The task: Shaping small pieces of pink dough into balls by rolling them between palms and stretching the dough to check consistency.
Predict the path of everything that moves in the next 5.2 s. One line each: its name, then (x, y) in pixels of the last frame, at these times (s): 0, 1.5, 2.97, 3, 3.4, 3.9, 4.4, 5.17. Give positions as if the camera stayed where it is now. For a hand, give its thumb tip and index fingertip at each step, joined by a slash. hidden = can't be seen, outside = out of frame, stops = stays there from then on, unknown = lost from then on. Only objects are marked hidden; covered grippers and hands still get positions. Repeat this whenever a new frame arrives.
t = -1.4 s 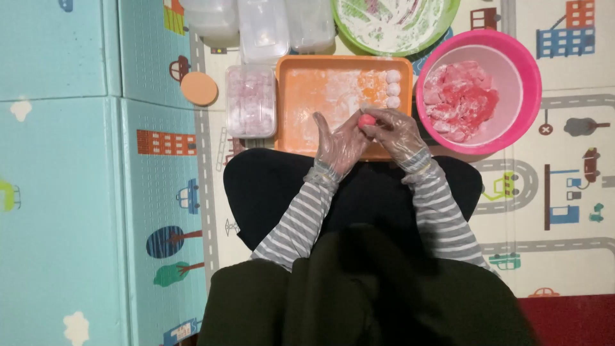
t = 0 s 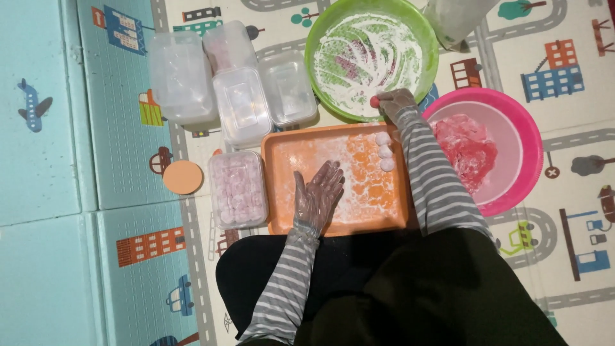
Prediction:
left hand: (293, 172)/(329, 162) (369, 117)/(370, 102) (376, 105)/(374, 104) (374, 103)/(374, 102) (359, 98)/(357, 99) (378, 103)/(372, 97) (374, 107)/(367, 92) (348, 92)/(350, 94)
right hand: (380, 111)/(374, 99) (446, 86)/(443, 77) (426, 85)/(427, 77) (426, 85)/(427, 77) (431, 84)/(428, 77) (420, 86)/(423, 78) (408, 92)/(414, 84) (414, 88)/(419, 79)

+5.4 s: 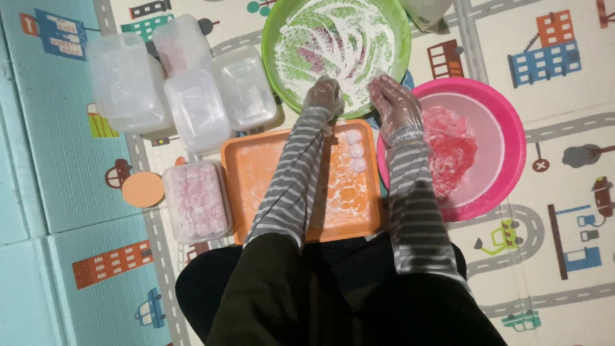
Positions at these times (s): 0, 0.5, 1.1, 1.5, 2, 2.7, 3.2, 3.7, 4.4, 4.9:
small pink dough ball: (337, 97) (336, 98) (336, 98) (317, 84) (334, 100) (321, 87) (319, 88) (330, 104) (345, 95) (347, 122)
left hand: (340, 99)/(335, 95) (332, 104)/(336, 92) (332, 84)/(325, 83) (318, 77)/(309, 74) (317, 82)/(316, 81) (314, 87)/(313, 80) (318, 83)/(309, 92) (327, 106)/(322, 103) (345, 86)/(343, 84) (355, 130)/(350, 116)
right hand: (369, 91)/(376, 80) (372, 88)/(378, 78) (375, 86)/(381, 76) (378, 85)/(384, 75) (384, 83)/(389, 74) (386, 86)/(390, 78) (388, 86)/(391, 78) (384, 87)/(387, 78) (368, 92)/(374, 79) (378, 96)/(376, 89)

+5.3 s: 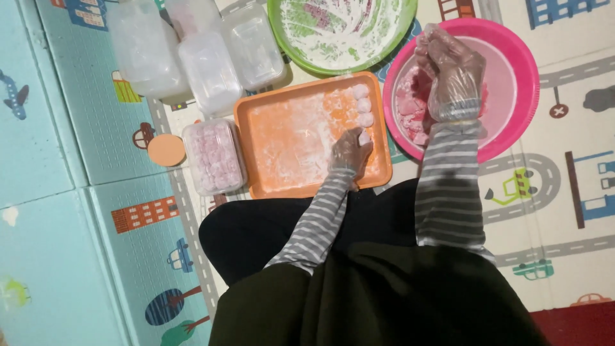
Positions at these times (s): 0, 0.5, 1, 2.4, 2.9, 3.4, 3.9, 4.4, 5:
clear plastic bag of flour: outside outside outside (380, 33) (377, 47) (379, 44) outside outside outside
left hand: (370, 143)/(359, 128) (371, 143)/(366, 136) (365, 139)/(357, 130) (364, 68)/(377, 64) (345, 65)/(364, 76) (349, 65)/(363, 72) (362, 28)/(358, 10) (336, 65)/(327, 82) (339, 129)/(328, 119)
right hand: (433, 42)/(435, 26) (434, 40)/(424, 40) outside outside outside outside/(409, 1) outside outside outside

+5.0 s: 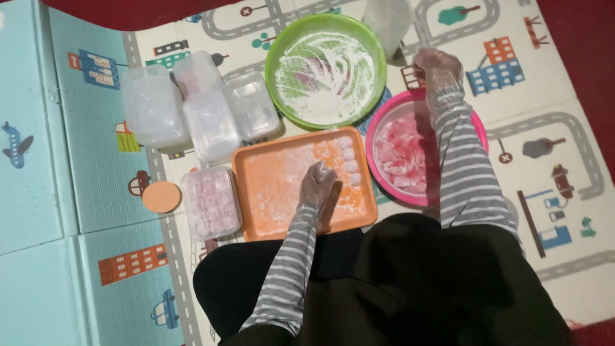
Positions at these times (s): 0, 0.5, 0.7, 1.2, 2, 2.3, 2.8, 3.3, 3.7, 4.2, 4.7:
stretchy piece of pink dough: hidden hidden hidden hidden (427, 158) (428, 154) (427, 164) (401, 194) (354, 236) (325, 318) (336, 324)
left hand: (332, 171)/(321, 164) (363, 215)/(349, 202) (379, 213)/(365, 199) (424, 173)/(428, 147) (420, 163)/(417, 151) (426, 160)/(426, 149) (421, 166)/(421, 155) (397, 188)/(403, 185) (354, 238)/(349, 218) (322, 316)/(315, 296) (340, 331)/(333, 325)
right hand: (419, 55)/(417, 55) (430, 174)/(435, 166) (411, 169)/(430, 149) (420, 151)/(420, 150) (435, 163)/(437, 155) (426, 157)/(426, 153) (431, 167)/(435, 161) (413, 189)/(408, 171) (353, 263)/(350, 229) (319, 329)/(318, 311) (367, 316)/(352, 313)

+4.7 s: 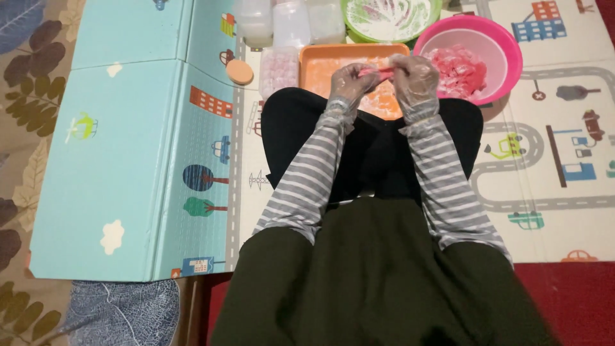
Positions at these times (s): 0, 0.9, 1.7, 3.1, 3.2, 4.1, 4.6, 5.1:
stretchy piece of pink dough: (377, 72) (372, 54) (376, 56) (362, 55) (362, 55) (359, 64) (355, 58) (358, 50)
left hand: (379, 76)/(374, 71) (368, 49)/(367, 51) (376, 56)/(373, 54) (346, 54)/(344, 58) (348, 55)/(346, 57) (363, 69)/(358, 63) (350, 57)/(346, 59) (345, 49)/(342, 52)
right hand: (402, 65)/(391, 60) (465, 62)/(462, 55) (382, 51)/(387, 38) (378, 47)/(379, 40) (374, 49)/(374, 42) (354, 66)/(355, 55) (364, 53)/(365, 49) (372, 43)/(374, 39)

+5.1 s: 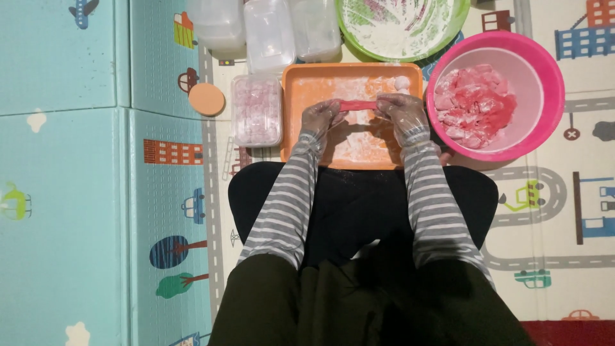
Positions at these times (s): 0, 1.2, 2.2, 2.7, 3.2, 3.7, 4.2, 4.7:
stretchy piece of pink dough: (358, 105) (366, 108) (373, 107) (362, 114) (362, 121) (373, 117) (376, 116) (361, 118)
left hand: (341, 102)/(336, 101) (366, 105)/(357, 100) (366, 109)/(360, 106) (366, 115)/(360, 108) (361, 115)/(355, 112) stops
right hand: (378, 102)/(381, 95) (369, 112)/(373, 97) (381, 108)/(383, 93) (363, 121)/(374, 95) (371, 123)/(368, 105) (398, 121)/(391, 103) (391, 113)/(389, 101) (372, 126)/(382, 100)

